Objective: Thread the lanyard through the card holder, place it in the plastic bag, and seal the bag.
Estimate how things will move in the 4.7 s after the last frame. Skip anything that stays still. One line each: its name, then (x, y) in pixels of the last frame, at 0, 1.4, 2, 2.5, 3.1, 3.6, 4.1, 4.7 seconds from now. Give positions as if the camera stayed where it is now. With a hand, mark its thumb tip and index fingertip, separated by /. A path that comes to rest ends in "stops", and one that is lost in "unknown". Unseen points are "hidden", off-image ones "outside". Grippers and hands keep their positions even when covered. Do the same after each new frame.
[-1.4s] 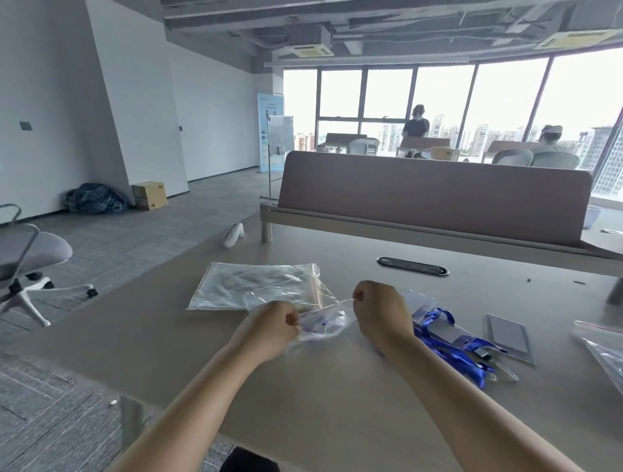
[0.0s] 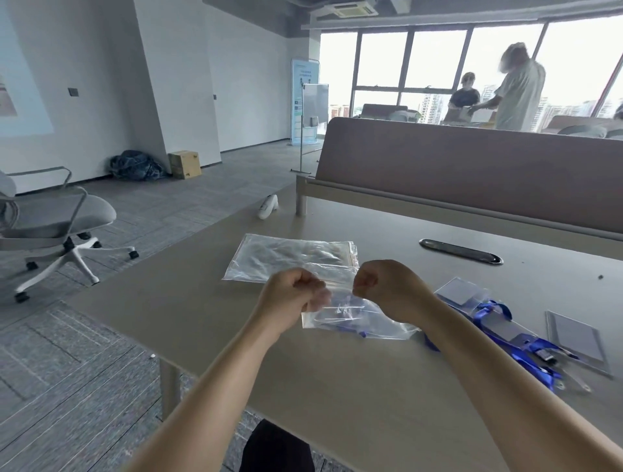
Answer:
left hand: (319, 286)/(319, 289) (316, 293)/(320, 298) (315, 297)/(321, 301) (318, 295)/(316, 296) (335, 297)/(336, 298) (336, 297)/(340, 294) (336, 296)/(342, 303) (352, 294)/(358, 301)
right hand: (356, 289)/(359, 292) (331, 290)/(333, 292) (329, 293)/(330, 296) (343, 296)/(341, 298) (353, 297)/(351, 302) (367, 297)/(363, 302) (375, 299)/(371, 303) (386, 298)/(386, 301)

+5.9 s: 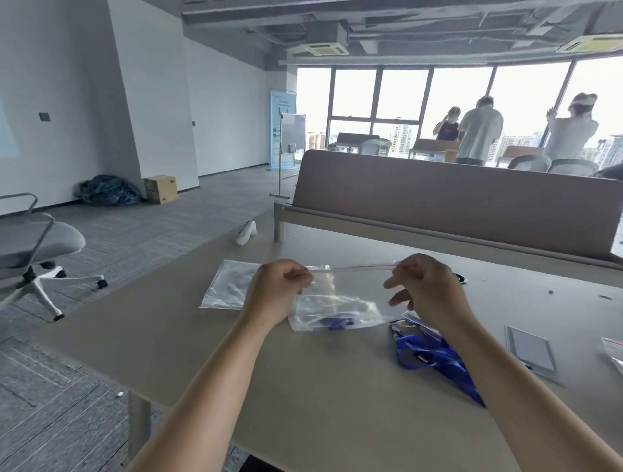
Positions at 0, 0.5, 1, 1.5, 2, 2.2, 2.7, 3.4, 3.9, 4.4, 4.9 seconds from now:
clear zip bag with badge and blue lanyard inside: (346, 298) (393, 257) outside outside outside outside stops
clear card holder with white insert: (531, 351) (531, 351) (531, 351) (531, 351) (531, 351) (531, 351) (531, 351) (531, 351) (537, 359) (562, 326) (469, 314)
left hand: (308, 276)/(310, 281) (338, 191)/(343, 194) (573, 221)/(578, 228) outside outside outside outside (517, 319)/(520, 326) (515, 323)/(520, 330) (533, 322)/(517, 313) (442, 306)/(451, 313)
right hand: (399, 270)/(394, 274) (467, 193)/(462, 199) outside outside outside outside outside (528, 346)/(533, 329) (516, 359)/(548, 356) (567, 314)/(600, 318) (484, 310)/(496, 325)

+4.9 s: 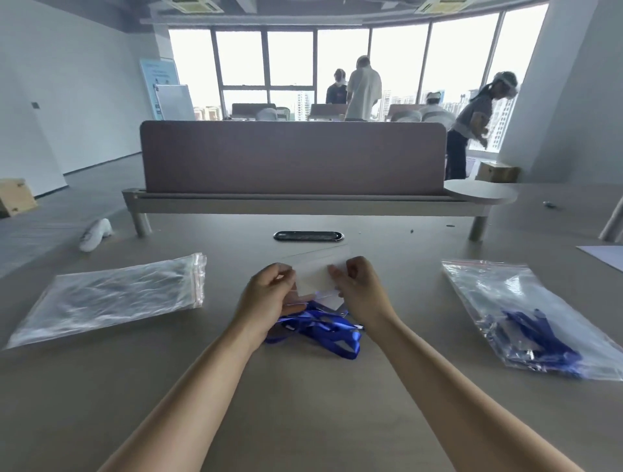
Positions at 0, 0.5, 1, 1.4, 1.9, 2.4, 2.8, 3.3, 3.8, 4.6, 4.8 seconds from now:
clear card holder with white insert: (317, 273) (250, 258) (231, 263) (235, 263) (250, 241) (249, 229) (248, 217) (248, 218) (239, 237) (233, 228) (231, 232)
blue lanyard: hidden (309, 318) (309, 318) (308, 288) (317, 233) (313, 192) (313, 188) (258, 280) (237, 307) (234, 301) (242, 286)
clear card holder with white insert: hidden hidden hidden (322, 298) (316, 292) (285, 314) (298, 343) stops
left hand: (293, 272)/(299, 277) (228, 258)/(235, 255) (210, 257)/(214, 255) (212, 262)/(221, 259) (225, 238)/(234, 239) (226, 227)/(234, 227) (223, 215)/(231, 213) (224, 210)/(227, 209) (234, 226)/(236, 233) (215, 221)/(212, 228) (207, 225)/(202, 232)
right hand: (332, 265)/(344, 277) (300, 276)/(300, 281) (274, 290)/(267, 287) (280, 255)/(279, 260) (317, 148)/(311, 153) (320, 66)/(314, 76) (289, 26)/(289, 48) (242, 179)/(249, 186) (233, 213)/(239, 220) (222, 286)/(222, 289) (235, 292)/(231, 296)

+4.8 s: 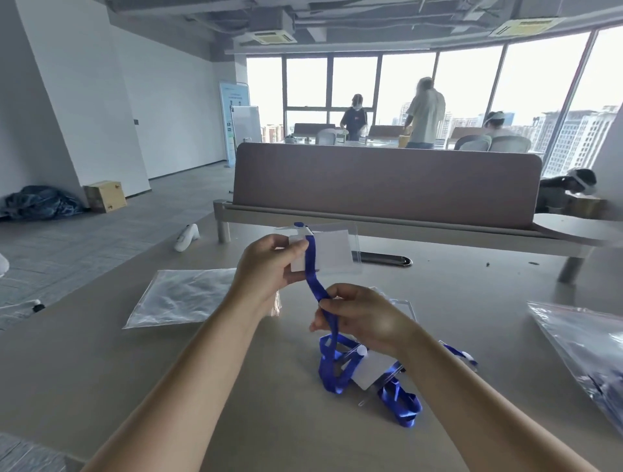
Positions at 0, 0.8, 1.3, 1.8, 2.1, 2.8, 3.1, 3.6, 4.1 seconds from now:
clear card holder with white insert: (324, 250) (314, 292) (297, 263) (318, 332) (323, 345) (277, 342) (278, 309) (295, 311) (303, 336)
blue lanyard: (324, 302) (309, 289) (295, 286) (303, 321) (312, 335) (264, 334) (271, 303) (288, 304) (296, 327)
clear zip bag with red seal line: (200, 296) (200, 296) (200, 296) (200, 296) (200, 296) (200, 296) (200, 296) (201, 300) (200, 349)
left hand: (305, 242)/(300, 248) (303, 277)/(293, 284) (277, 254)/(274, 261) (307, 302)/(300, 299) (320, 316)/(304, 315) (274, 305)/(265, 304) (248, 282)/(251, 281) (247, 311)/(246, 324) (256, 348)/(256, 350)
right hand: (323, 307)/(319, 310) (328, 275)/(324, 273) (308, 313)/(298, 318) (338, 322)/(332, 317) (331, 295)/(328, 305) (277, 311)/(279, 310) (284, 287)/(283, 289) (298, 286)/(300, 290) (311, 308)/(313, 314)

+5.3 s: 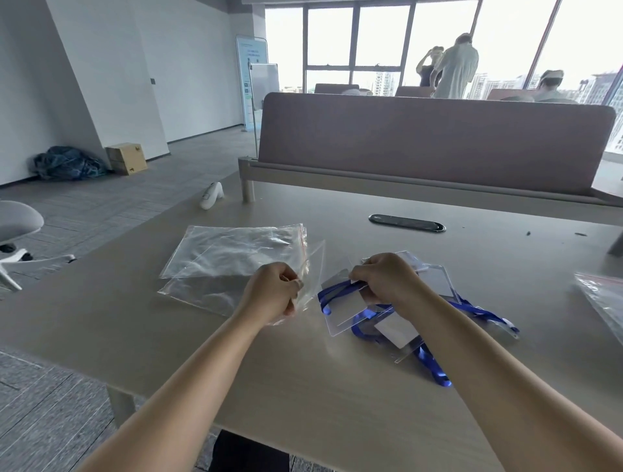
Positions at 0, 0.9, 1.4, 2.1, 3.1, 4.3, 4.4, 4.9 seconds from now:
clear card holder with white insert: (343, 303) (331, 294) (326, 291) (321, 294) (304, 293) (274, 273) (279, 276) (279, 285)
blue lanyard: (338, 293) (331, 282) (325, 282) (318, 289) (304, 290) (272, 273) (279, 276) (279, 288)
clear zip bag with red seal line: (241, 292) (245, 293) (245, 291) (252, 283) (256, 280) (288, 257) (294, 254) (298, 267)
left hand: (299, 279)/(296, 285) (314, 290)/(311, 297) (311, 279)/(313, 281) (311, 269)/(318, 273) (290, 264)/(295, 266) (263, 237)/(247, 235) (263, 244)/(252, 234) (252, 253)/(252, 252)
right hand: (353, 277)/(357, 283) (341, 268)/(346, 276) (329, 272)/(337, 273) (320, 270)/(327, 274) (332, 263)/(330, 234) (338, 240)/(348, 233) (344, 241)/(352, 230) (349, 254)/(351, 254)

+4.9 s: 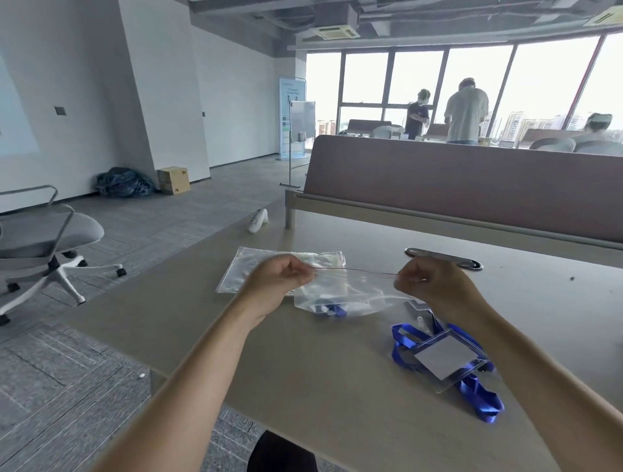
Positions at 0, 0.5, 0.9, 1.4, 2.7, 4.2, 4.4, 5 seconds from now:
clear card holder with white insert: (332, 307) (338, 323) (333, 326) (332, 327) (330, 332) stops
blue lanyard: (332, 309) (335, 325) (332, 329) (332, 331) (331, 334) (328, 334) (327, 334) hidden
clear zip bag with red seal line: (350, 292) (347, 309) (339, 314) (338, 314) (337, 318) (345, 316) stops
left hand: (310, 276)/(310, 275) (313, 299)/(314, 297) (306, 298)/(310, 302) (303, 299)/(307, 303) (304, 307)/(309, 309) (335, 304)/(335, 303) (332, 305)/(336, 311) (339, 301)/(343, 307)
right hand: (397, 283)/(398, 284) (359, 299)/(361, 285) (338, 300)/(338, 299) (334, 298)/(333, 295) (322, 303)/(323, 307) (353, 298)/(347, 305) (354, 303)/(352, 309) (363, 303)/(361, 308)

